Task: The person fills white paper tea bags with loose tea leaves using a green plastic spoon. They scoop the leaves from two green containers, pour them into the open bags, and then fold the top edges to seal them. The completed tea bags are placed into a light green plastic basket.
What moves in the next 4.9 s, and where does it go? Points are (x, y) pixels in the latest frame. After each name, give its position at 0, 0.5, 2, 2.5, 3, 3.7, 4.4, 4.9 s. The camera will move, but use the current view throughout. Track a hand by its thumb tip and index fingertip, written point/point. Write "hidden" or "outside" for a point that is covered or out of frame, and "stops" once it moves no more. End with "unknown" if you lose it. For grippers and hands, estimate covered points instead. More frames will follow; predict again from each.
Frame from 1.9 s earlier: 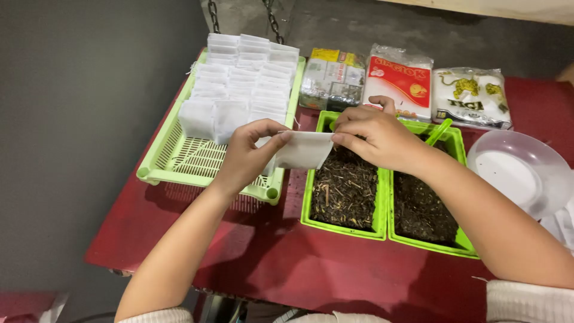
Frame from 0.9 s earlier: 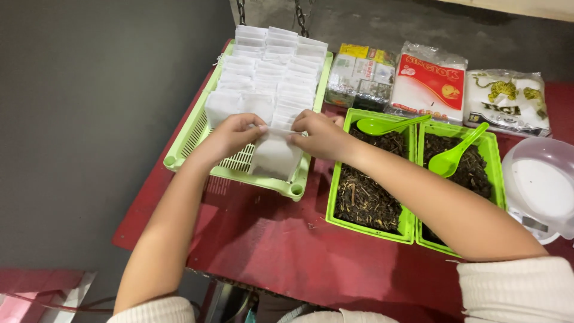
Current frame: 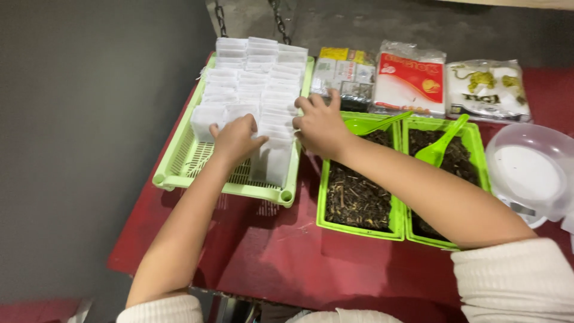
white paper tea bag: hidden hidden outside (472, 159) (425, 149) (424, 153) (439, 169) (432, 169)
left hand: (264, 140)/(254, 133) (409, 170)/(402, 138) (466, 193)/(463, 171) (450, 156)/(458, 127) (417, 138)/(421, 134) (425, 142)/(421, 141) (419, 157)/(421, 154) (416, 161)/(423, 157)
right hand: (295, 135)/(298, 129) (531, 119)/(525, 109) outside (476, 143)/(479, 143) (464, 142)/(464, 134) (453, 152)/(456, 149) (446, 160)/(452, 154) (440, 164)/(443, 160)

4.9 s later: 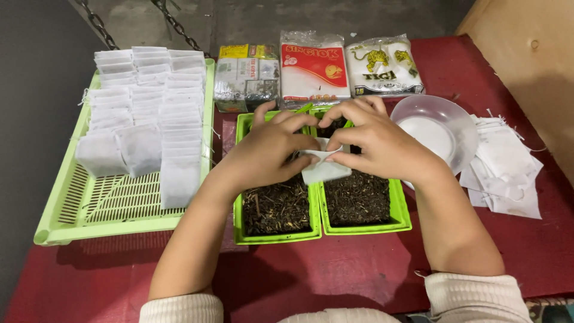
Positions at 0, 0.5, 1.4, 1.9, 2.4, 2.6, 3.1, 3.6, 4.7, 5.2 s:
white paper tea bag: (325, 165) (322, 154) (324, 157) (324, 163) (320, 159) (325, 153) (323, 158) (326, 150) (325, 151) (323, 155)
left hand: (308, 160)/(315, 154) (307, 155)/(310, 153) (312, 161)/(314, 158) (311, 157)/(317, 154) (314, 166)/(327, 155) (314, 158)/(318, 157) (328, 160)/(329, 154) (316, 157)/(322, 155) (311, 161)/(313, 156) (313, 158)/(315, 154)
right hand: (330, 159)/(333, 154) (338, 157)/(342, 152) (335, 160)/(341, 156) (335, 164)/(343, 159) (340, 159)/(340, 164) (335, 167)/(342, 159) (334, 160)/(341, 153) (331, 162)/(343, 155) (333, 164)/(336, 154) (337, 161)/(339, 150)

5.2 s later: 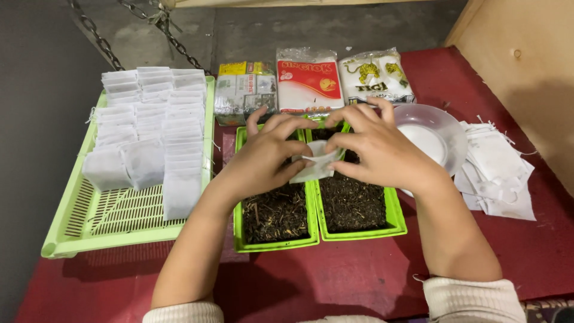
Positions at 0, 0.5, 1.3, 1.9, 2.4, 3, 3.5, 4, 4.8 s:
white paper tea bag: (317, 162) (314, 176) (310, 150) (308, 157) (304, 151) (305, 149) (305, 150) (305, 153) (306, 157)
green plastic spoon: (338, 137) (338, 137) (338, 137) (338, 137) (338, 137) (346, 148) (366, 122) stops
left hand: (307, 166)/(309, 162) (306, 165)/(307, 163) (313, 167)/(316, 135) (309, 176)/(319, 146) (308, 167)/(315, 136) (309, 167)/(314, 139) (307, 168)/(314, 142) (305, 170)/(312, 145) (306, 173)/(313, 147)
right hand: (330, 168)/(332, 157) (326, 175)/(335, 168) (320, 143)/(321, 157) (315, 157)/(323, 160) (326, 144)/(314, 141) (370, 140)/(367, 135) (386, 115)/(370, 109) (383, 113)/(374, 110) (380, 111)/(376, 110)

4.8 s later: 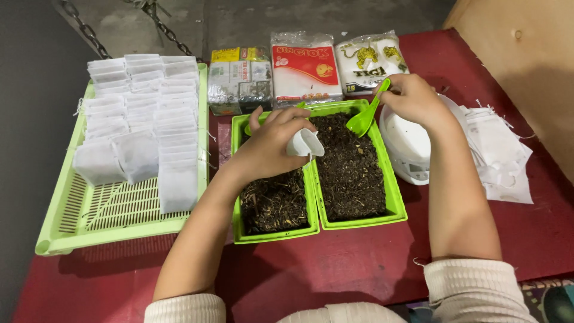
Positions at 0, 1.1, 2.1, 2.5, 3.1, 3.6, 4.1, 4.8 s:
white paper tea bag: (306, 144) (306, 147) (288, 130) (288, 131) (290, 134) (292, 137) (298, 141) (302, 148)
green plastic spoon: (369, 111) (352, 108) (357, 121) (367, 92) (357, 112) (361, 112) (367, 98) (329, 113)
left hand: (306, 161)/(313, 135) (319, 160)/(319, 128) (304, 130)/(298, 112) (305, 131)/(299, 110) (308, 140)/(300, 111) (308, 140)/(301, 116) (313, 146)/(308, 121) (319, 151)/(317, 116)
right hand: (380, 97)/(376, 95) (375, 79)/(370, 78) (368, 97)/(373, 89) (378, 80)/(381, 75) (371, 96)/(374, 94) (384, 94)/(383, 95) (396, 72)/(387, 69) (347, 120)/(345, 113)

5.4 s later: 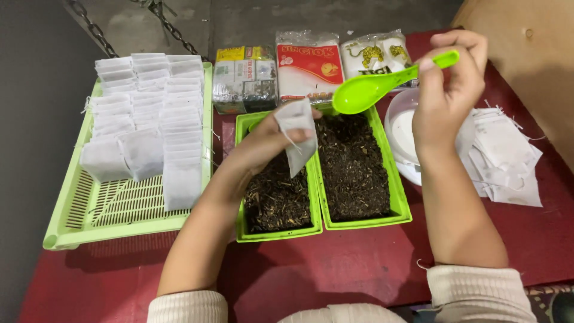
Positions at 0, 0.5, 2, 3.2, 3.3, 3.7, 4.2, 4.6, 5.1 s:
white paper tea bag: (298, 135) (297, 139) (320, 106) (318, 102) (317, 104) (320, 107) (314, 107) (310, 120) (314, 106)
green plastic spoon: (387, 83) (367, 99) stops
left hand: (311, 135)/(317, 112) (300, 114)/(316, 98) (326, 148)/(327, 125) (318, 137)/(317, 110) (315, 139)/(313, 113) (316, 141)/(319, 115) (319, 149)/(318, 117) (320, 141)/(322, 110) (316, 144)/(319, 124)
right hand: (430, 61)/(421, 68) (336, 102)/(336, 94) (328, 125)/(325, 117) (330, 143)/(326, 130) (333, 140)/(326, 129) (329, 133)/(321, 124) (328, 145)/(323, 133) (335, 141)/(332, 130) (334, 135)/(343, 134)

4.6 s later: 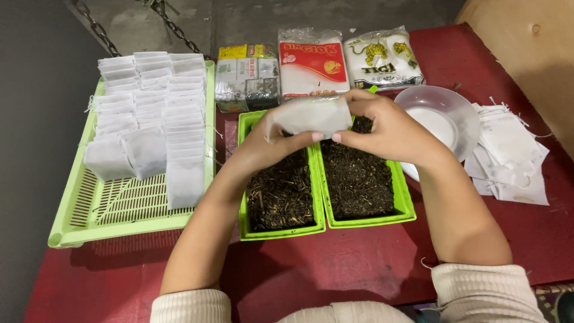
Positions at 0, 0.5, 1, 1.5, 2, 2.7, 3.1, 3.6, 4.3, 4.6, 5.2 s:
white paper tea bag: (312, 118) (316, 103) (315, 100) (314, 109) (322, 112) (319, 93) (323, 98) (319, 105) (332, 94) (322, 100) (314, 97)
left hand: (322, 139)/(324, 108) (317, 141)/(321, 121) (321, 143)/(323, 120) (318, 144)/(318, 126) (321, 150)/(326, 137) (316, 129)/(317, 118) (310, 131)/(302, 128) (313, 125)/(311, 118) (313, 129)/(321, 98) (310, 132)/(323, 102) (307, 130)/(309, 82)
right hand: (337, 139)/(334, 128) (336, 133)/(344, 132) (332, 139)/(330, 128) (325, 144)/(318, 132) (333, 142)/(325, 133) (336, 128)/(330, 123) (344, 121)/(345, 122) (341, 132)/(342, 125) (351, 109)/(355, 108) (338, 125)/(331, 111) (338, 135)/(324, 98)

